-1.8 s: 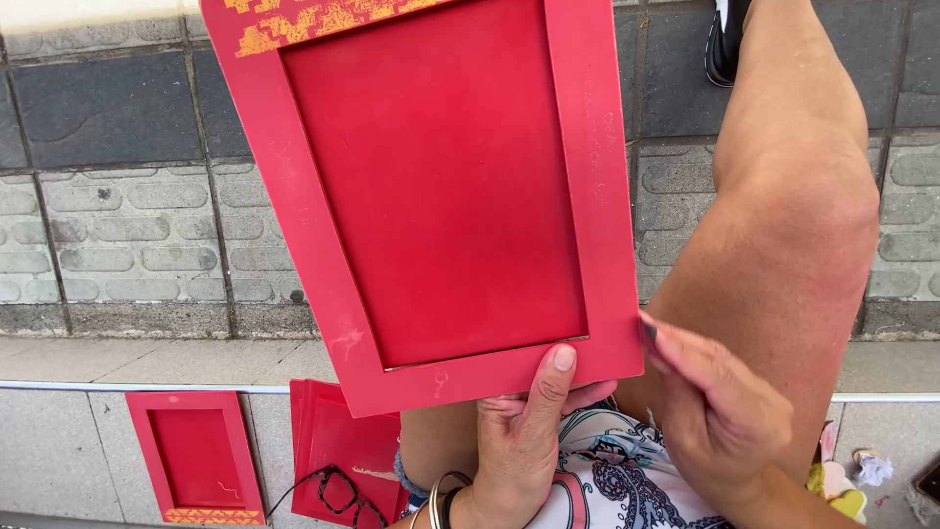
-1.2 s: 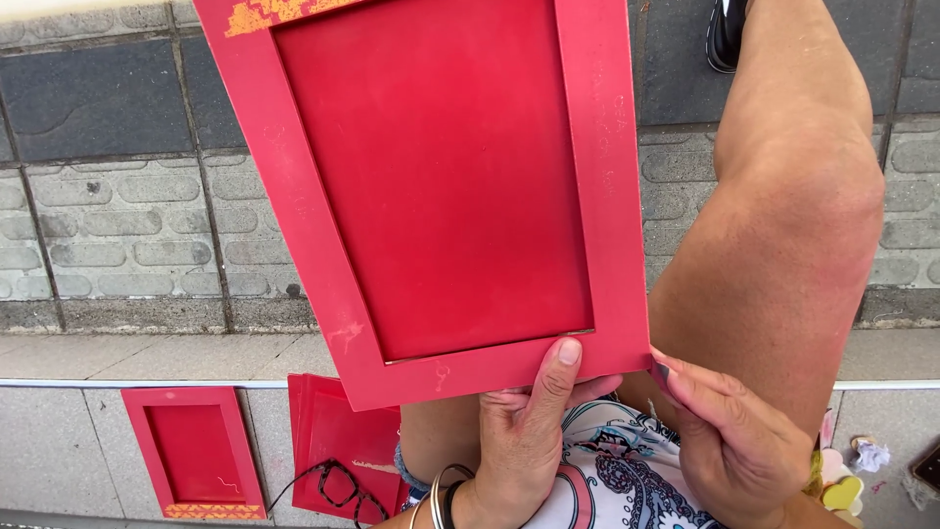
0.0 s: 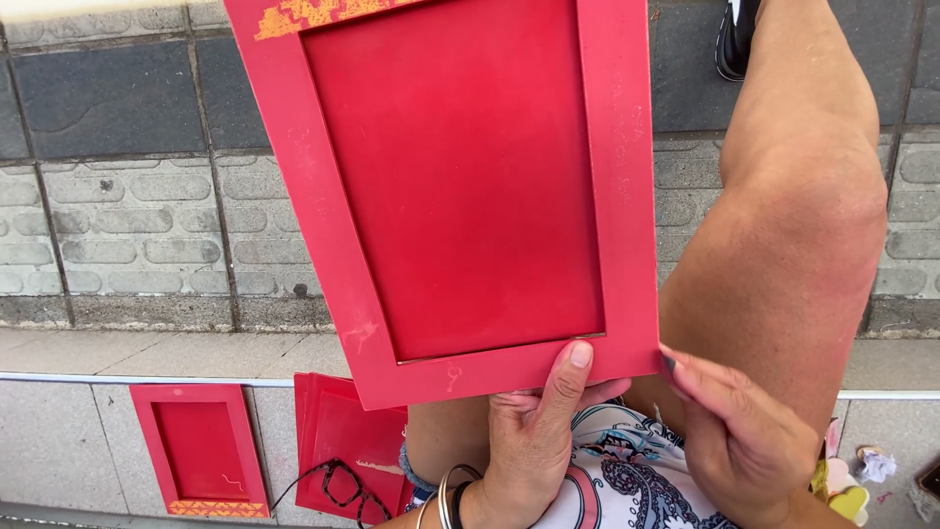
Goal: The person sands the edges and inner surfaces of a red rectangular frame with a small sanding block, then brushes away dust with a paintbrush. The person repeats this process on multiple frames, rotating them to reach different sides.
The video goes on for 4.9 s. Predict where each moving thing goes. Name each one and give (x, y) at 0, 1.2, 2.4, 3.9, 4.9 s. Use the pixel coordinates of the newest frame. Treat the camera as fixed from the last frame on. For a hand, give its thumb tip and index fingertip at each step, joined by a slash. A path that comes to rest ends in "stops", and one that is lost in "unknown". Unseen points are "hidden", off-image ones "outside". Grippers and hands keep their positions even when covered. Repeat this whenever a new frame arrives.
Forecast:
red picture frame with yellow pattern: (458, 170) (473, 174) (489, 203) (451, 224) (441, 204)
small folded piece of sandpaper: (668, 367) (667, 294) (765, 70) (708, 185) (693, 177)
left hand: (579, 350)/(585, 322) (584, 350)/(581, 314) (544, 455)/(556, 403) (635, 338)/(623, 283) (638, 333)/(622, 275)
right hand: (683, 375)/(677, 366) (675, 315)/(671, 292) (729, 106)/(715, 42) (724, 199)/(725, 155) (705, 203)/(705, 161)

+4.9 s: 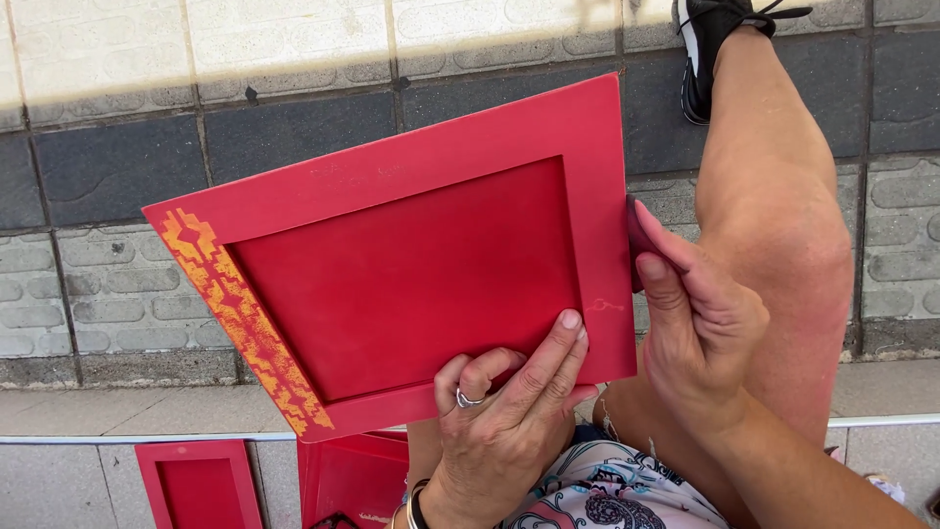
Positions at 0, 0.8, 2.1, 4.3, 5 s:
red picture frame with yellow pattern: (414, 276) (407, 274) (411, 289) (443, 262) (409, 268)
small folded piece of sandpaper: (637, 242) (637, 366) (613, 214) (735, 337) (681, 353)
left hand: (599, 388)/(582, 333) (598, 385)/(577, 333) (592, 387)/(575, 338) (530, 387)/(505, 332) (590, 375)/(576, 332)
right hand: (649, 265)/(647, 227) (646, 387)/(646, 352) (638, 246)/(627, 204) (729, 339)/(691, 294) (642, 369)/(646, 354)

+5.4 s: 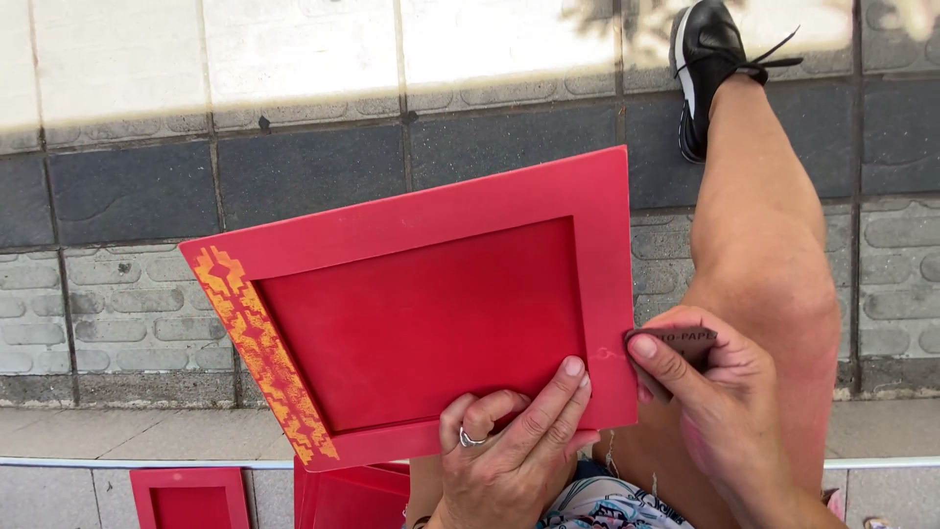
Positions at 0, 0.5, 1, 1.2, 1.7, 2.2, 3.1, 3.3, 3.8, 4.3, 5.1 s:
red picture frame with yellow pattern: (426, 323) (424, 328) (427, 338) (427, 333) (416, 326) (415, 318) (429, 326) (426, 328) (453, 295) (463, 295) (475, 289)
small folded piece of sandpaper: (673, 353) (667, 201) (673, 266) (675, 164) (665, 406) (664, 366) (695, 399) (696, 392) (661, 376) (678, 377) (726, 346)
left hand: (597, 427)/(586, 380) (586, 429)/(578, 374) (590, 428)/(579, 387) (586, 427)/(576, 386) (587, 427)/(578, 379) (587, 422)/(577, 374) (310, 477)/(148, 478) (351, 458)/(342, 418) (368, 444)/(378, 417) (378, 439)/(392, 415) (387, 440)/(402, 414)
right hand: (637, 341)/(638, 342) (623, 196)/(639, 208) (634, 262)/(642, 270) (631, 157)/(644, 179) (624, 394)/(629, 395) (623, 355)/(628, 353) (656, 389)/(657, 377) (659, 384)/(660, 375) (626, 363)/(639, 391) (645, 363)/(659, 381) (693, 327)/(702, 337)

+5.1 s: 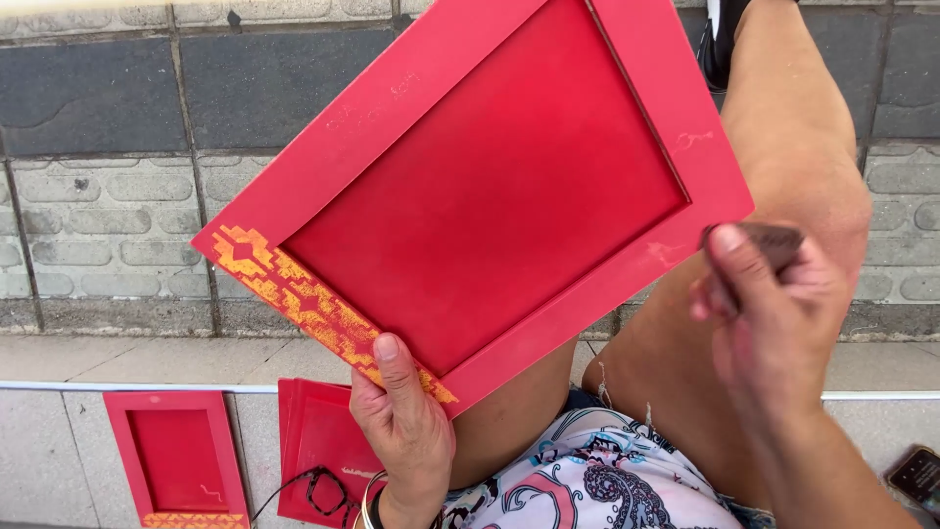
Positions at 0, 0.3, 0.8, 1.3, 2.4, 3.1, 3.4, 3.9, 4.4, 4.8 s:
red picture frame with yellow pattern: (485, 188) (475, 197) (512, 190) (489, 145) (505, 141) (518, 140) (498, 159) (554, 164) (553, 166) (548, 172)
small folded piece of sandpaper: (759, 253) (747, 260) (816, 225) (770, 197) (651, 297) (753, 236) (750, 249) (747, 225) (762, 208) (804, 183)
left hand: (385, 346)/(399, 323) (384, 347)/(397, 335) (402, 355)/(411, 322) (400, 323)/(403, 288) (421, 323)/(430, 285) (417, 321)/(433, 286) (432, 328)/(413, 276) (567, 367)/(542, 305) (570, 362)/(537, 308) (559, 361)/(513, 301)
right hand: (724, 233)/(732, 244) (717, 238)/(723, 249) (774, 200)/(800, 249) (735, 165)/(741, 249) (615, 281)/(630, 303) (719, 209)/(726, 252) (743, 256)/(751, 217) (774, 221)/(768, 243) (791, 208)/(774, 186) (832, 180)/(863, 133)

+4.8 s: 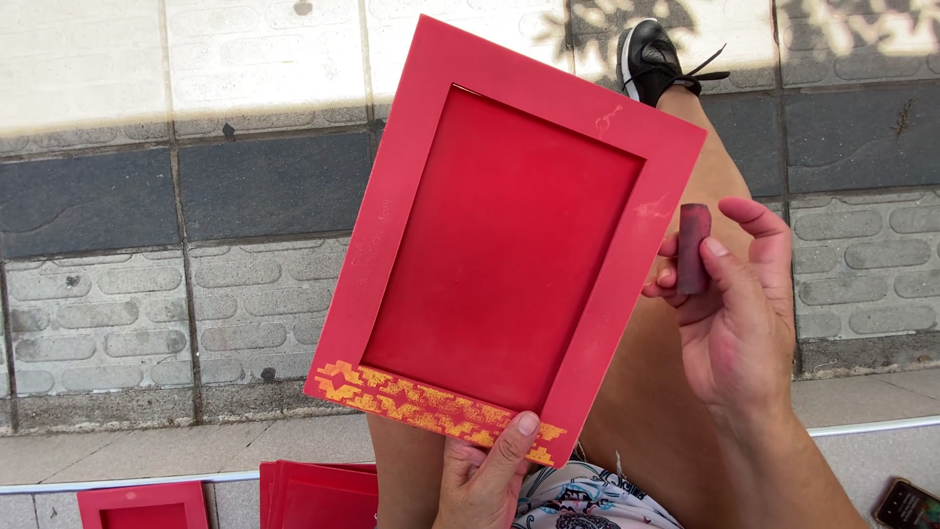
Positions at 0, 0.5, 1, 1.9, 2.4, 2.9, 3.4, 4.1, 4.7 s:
red picture frame with yellow pattern: (499, 250) (493, 257) (504, 303) (528, 306) (539, 277) (540, 238) (542, 225) (522, 211) (584, 216)
small folded piece of sandpaper: (692, 250) (681, 219) (657, 223) (601, 295) (582, 356) (602, 337) (584, 378) (576, 401) (663, 367)
left hand: (522, 416)/(481, 364) (525, 412)/(474, 364) (544, 424)/(488, 396) (482, 420)/(512, 392) (530, 401)/(531, 378) (541, 362)/(546, 350) (540, 356)/(550, 350) (533, 348)/(543, 340) (575, 333)/(528, 289)
right hand: (709, 247)/(726, 210) (676, 228)/(666, 214) (655, 224)/(647, 200) (602, 301)/(586, 288) (583, 363)/(568, 345) (602, 340)/(591, 321) (586, 383)/(567, 368) (584, 405)/(563, 379) (685, 386)/(681, 369)

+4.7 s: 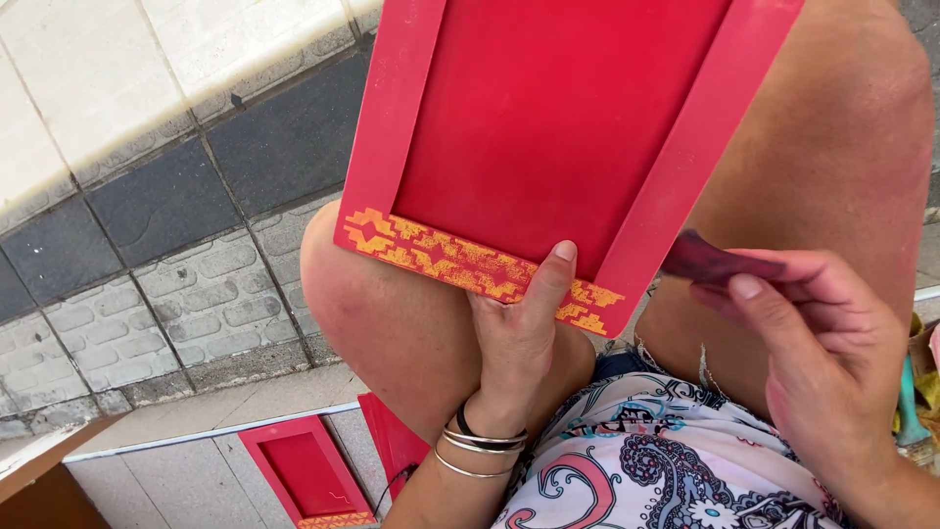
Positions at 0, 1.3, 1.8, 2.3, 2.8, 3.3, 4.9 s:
red picture frame with yellow pattern: (558, 88) (583, 133) (571, 142) (570, 140) (572, 141) (575, 137) (595, 92)
small folded piece of sandpaper: (715, 263) (659, 287) (649, 296) (626, 293) (617, 307) (625, 309) hidden
left hand: (569, 252)/(512, 205) (545, 249)/(557, 293) (539, 248)/(550, 314) (535, 248)/(544, 305) (534, 249)/(547, 279) (538, 247)/(544, 290) (558, 286)/(569, 261)
right hand: (747, 284)/(742, 262) (660, 369)/(628, 336) (642, 375)/(616, 344) (633, 371)/(598, 343) (621, 379)/(589, 354) (629, 385)/(596, 356) unknown

